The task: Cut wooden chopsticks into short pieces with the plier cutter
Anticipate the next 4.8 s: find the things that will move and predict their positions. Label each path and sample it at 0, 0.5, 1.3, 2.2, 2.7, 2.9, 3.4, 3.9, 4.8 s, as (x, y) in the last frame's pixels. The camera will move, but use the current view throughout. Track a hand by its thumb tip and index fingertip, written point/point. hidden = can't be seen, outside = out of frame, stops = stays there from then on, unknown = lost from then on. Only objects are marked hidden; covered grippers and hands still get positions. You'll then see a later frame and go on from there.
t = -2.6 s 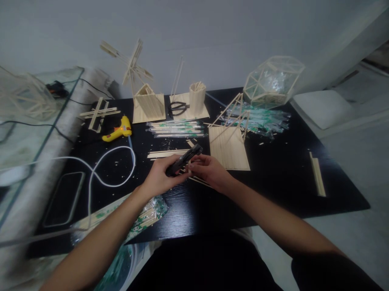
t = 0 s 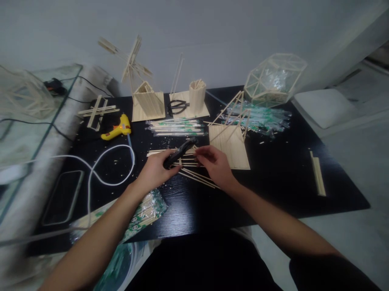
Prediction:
black plier cutter: (179, 154) (185, 162) (189, 169) (184, 159) (182, 157) (171, 148) (162, 145) (168, 150) (178, 157)
short wooden chopstick piece: (181, 162) hidden hidden hidden hidden hidden (174, 154) (178, 158) (185, 166)
wooden chopstick: hidden hidden hidden (195, 79) (206, 138) (207, 148) (185, 162) (187, 166) (186, 172)
left hand: (180, 166)/(180, 156) (179, 173)/(181, 165) (178, 180)/(182, 174) (179, 176)/(180, 168) (178, 174)/(181, 165) (178, 166)/(177, 156) (177, 162)/(173, 150) (181, 165)/(177, 154) (186, 173)/(183, 162)
right hand: (195, 155)/(197, 153) (202, 148)/(203, 144) (191, 101)/(195, 86) (197, 64)/(194, 55) (209, 123)/(216, 130) (202, 141)/(212, 148) (185, 160)/(183, 163) (186, 162)/(189, 164) (186, 166)/(187, 164)

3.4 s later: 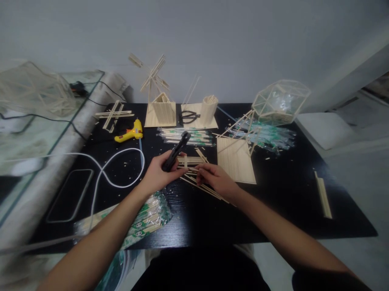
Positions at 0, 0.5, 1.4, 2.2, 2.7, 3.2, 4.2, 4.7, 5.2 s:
black plier cutter: (176, 152) (181, 157) (188, 165) (189, 166) (183, 162) (183, 168) (191, 159) (188, 158) (189, 162)
short wooden chopstick piece: (185, 162) (189, 166) (195, 174) (195, 176) hidden hidden hidden hidden hidden
wooden chopstick: (196, 171) (197, 174) (196, 181) (198, 184) (204, 170) (211, 165) (200, 174) (200, 174) (197, 175)
left hand: (188, 169)/(185, 158) (192, 173)/(188, 162) (196, 181)/(192, 171) (196, 186)/(192, 172) (182, 175)/(182, 166) (181, 181)/(185, 167) (202, 174)/(196, 178) (201, 174)/(194, 177) (200, 180)/(194, 179)
right hand: (196, 169)/(193, 171) (197, 171)/(199, 173) (197, 175)/(197, 172) (197, 178)/(199, 170) (205, 168)/(204, 161) (213, 160)/(213, 154) (202, 172)/(204, 167) stops

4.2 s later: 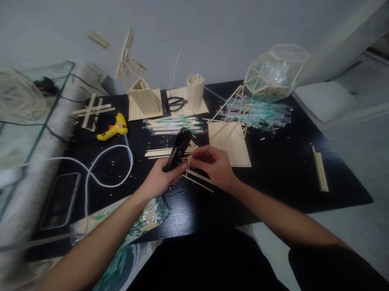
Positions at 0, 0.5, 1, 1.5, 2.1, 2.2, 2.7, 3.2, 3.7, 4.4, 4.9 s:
black plier cutter: (177, 150) (175, 149) (177, 153) (189, 166) (164, 145) (164, 145) (163, 145) (159, 143) stops
wooden chopstick: (188, 165) (189, 165) (187, 166) (185, 162) (182, 158) (182, 159) (180, 161) (179, 162) (181, 160) stops
left hand: (190, 165)/(186, 168) (189, 164)/(184, 168) (190, 171)/(184, 170) (189, 186)/(186, 185) (182, 163)/(180, 159) (184, 163)/(180, 158) (184, 159)/(181, 161) (179, 158)/(175, 162) (180, 156)/(178, 158) (181, 158)/(175, 155) (181, 159)/(176, 156)
right hand: (188, 162)/(192, 157) (188, 162)/(193, 157) (187, 163)/(193, 160) (192, 183)/(189, 180) (189, 160)/(192, 159) (188, 161)/(191, 161) (186, 163)/(188, 162) (189, 167)/(185, 162) (188, 163)/(185, 160) (191, 162)/(188, 160) (192, 162)/(189, 160)

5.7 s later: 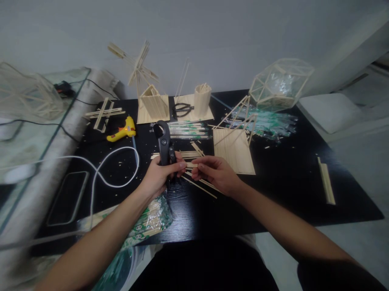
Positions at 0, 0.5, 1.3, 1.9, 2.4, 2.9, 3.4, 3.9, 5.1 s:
black plier cutter: (165, 145) (165, 145) (172, 146) (172, 147) (170, 149) (183, 160) (189, 158) (188, 158) (185, 158)
short wooden chopstick piece: (191, 166) (191, 165) (191, 171) (191, 171) (206, 152) (198, 154) hidden hidden (196, 151)
wooden chopstick: (188, 164) (189, 165) (189, 169) (189, 169) (203, 149) (192, 150) stops
left hand: (188, 163)/(181, 159) (188, 163)/(182, 159) (190, 169)/(185, 165) (190, 170)/(184, 165) (178, 158)/(177, 150) (185, 166)/(188, 159) (189, 169)/(188, 167) (188, 168)/(187, 167) (187, 165)/(181, 169)
right hand: (199, 166)/(193, 163) (198, 167)/(194, 164) (192, 172)/(196, 183) (193, 174)/(196, 184) (211, 159)/(206, 165) (202, 161)/(196, 160) (201, 157)/(195, 153) (200, 155)/(195, 153) (198, 157)/(196, 160)

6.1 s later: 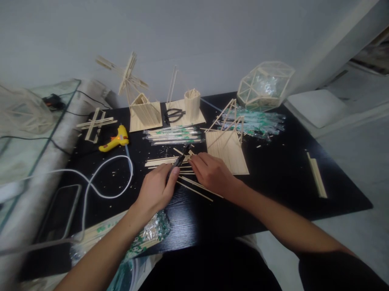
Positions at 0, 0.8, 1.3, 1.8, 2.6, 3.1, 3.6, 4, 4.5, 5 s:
black plier cutter: (179, 162) (169, 152) (186, 168) (187, 174) (185, 170) (178, 159) (175, 158) (169, 153) stops
wooden chopstick: (184, 154) (191, 152) (192, 163) (195, 168) (197, 158) (193, 157) (229, 151) (258, 147) hidden hidden
left hand: (178, 169)/(175, 178) (164, 162)/(168, 173) (179, 173)/(171, 180) (184, 179)/(173, 184) (182, 176)/(169, 180) (173, 163)/(166, 178) (173, 162)/(167, 176) (165, 156)/(163, 174) (170, 158)/(164, 171) (169, 157)/(165, 170)
right hand: (191, 162)/(192, 166) (196, 153)/(192, 154) (194, 149)/(190, 161) (192, 165)/(194, 170) (193, 157)/(198, 162) (191, 160)/(198, 167) unknown

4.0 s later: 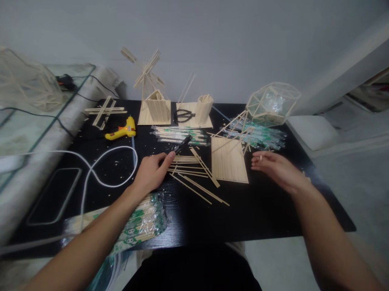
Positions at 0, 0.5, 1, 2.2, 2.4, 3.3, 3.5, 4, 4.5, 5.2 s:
black plier cutter: (177, 150) (176, 150) (177, 150) (176, 148) (175, 148) (181, 156) (182, 156) (179, 151) (163, 139) (163, 140)
wooden chopstick: hidden hidden hidden hidden hidden hidden (207, 99) (201, 101) (192, 121) (174, 161)
left hand: (174, 153)/(167, 170) (178, 155)/(169, 168) (177, 155)/(170, 166) (176, 154)/(169, 166) (176, 153)/(169, 166) (177, 169)/(172, 168) (176, 168)/(172, 169) (173, 162)/(172, 166) (170, 152)/(169, 157) (175, 153)/(173, 157)
right hand: (252, 162)/(253, 155) (200, 178)/(199, 172) (181, 170)/(176, 173) (200, 112)/(203, 100) (203, 107)/(205, 98) (210, 99)/(206, 95) (207, 102)/(205, 96) (202, 103)/(199, 102) (196, 109)/(198, 115) (172, 161)/(174, 152)

